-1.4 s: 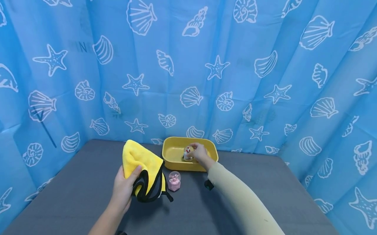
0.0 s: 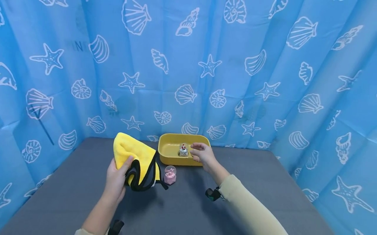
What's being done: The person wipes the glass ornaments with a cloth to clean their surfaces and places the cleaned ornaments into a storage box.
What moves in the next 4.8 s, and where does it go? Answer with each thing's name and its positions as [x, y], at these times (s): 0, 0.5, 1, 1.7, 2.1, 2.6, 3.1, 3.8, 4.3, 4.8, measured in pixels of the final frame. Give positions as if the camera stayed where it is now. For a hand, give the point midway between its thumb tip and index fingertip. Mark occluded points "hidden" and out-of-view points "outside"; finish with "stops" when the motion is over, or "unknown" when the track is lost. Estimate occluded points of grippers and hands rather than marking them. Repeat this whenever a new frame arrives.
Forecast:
yellow cloth with black trim: [137, 163] [135, 163] [134, 163] [134, 162] [135, 162] [136, 164] [135, 163] [136, 164] [142, 165] [146, 165]
snow globe with pink base: [170, 175] [170, 175] [170, 175] [170, 174] [170, 174] [170, 174] [171, 174] [176, 169] [178, 164] [177, 163]
left hand: [134, 154] [132, 154] [130, 154] [132, 153] [132, 154] [132, 155] [132, 155] [134, 155] [138, 155] [142, 155]
right hand: [195, 147] [188, 160] [179, 170] [175, 178] [175, 179] [175, 178] [176, 177] [181, 171] [182, 167] [180, 165]

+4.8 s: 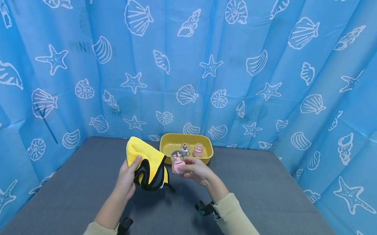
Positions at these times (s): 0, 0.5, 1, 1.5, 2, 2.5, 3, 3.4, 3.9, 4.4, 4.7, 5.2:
yellow cloth with black trim: [147, 164] [151, 164] [154, 162] [158, 159] [159, 158] [159, 159] [162, 159] stops
left hand: [144, 154] [148, 154] [155, 154] [164, 157] [165, 158] [163, 158] [167, 157] [168, 158] [163, 157] [168, 159] [164, 159] [170, 160]
right hand: [181, 164] [179, 164] [174, 165] [174, 161] [175, 158] [179, 158] [178, 159] [177, 160] [177, 163] [177, 165] [178, 165] [180, 164]

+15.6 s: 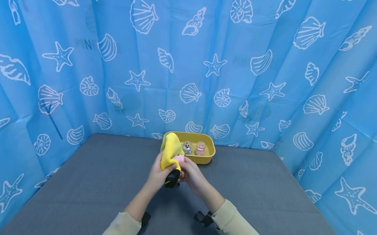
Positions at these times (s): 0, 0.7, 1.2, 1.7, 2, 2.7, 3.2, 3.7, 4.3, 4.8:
left hand: [177, 157] [174, 152] [171, 152] [167, 153] [172, 155] [171, 153] [173, 153] [166, 149] [171, 153] [168, 150]

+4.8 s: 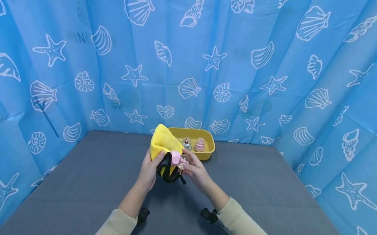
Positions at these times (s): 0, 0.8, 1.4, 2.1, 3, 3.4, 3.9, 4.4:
yellow cloth with black trim: [166, 151] [171, 154] [168, 153] [167, 153] [158, 156] [152, 159] [143, 158] [144, 157]
snow globe with pink base: [179, 161] [185, 161] [183, 161] [183, 162] [181, 153] [178, 147] [179, 141] [174, 142]
left hand: [167, 148] [175, 152] [172, 152] [169, 152] [159, 151] [149, 151] [139, 150] [137, 149]
right hand: [185, 157] [189, 157] [186, 155] [187, 155] [188, 146] [183, 140] [182, 135] [177, 139]

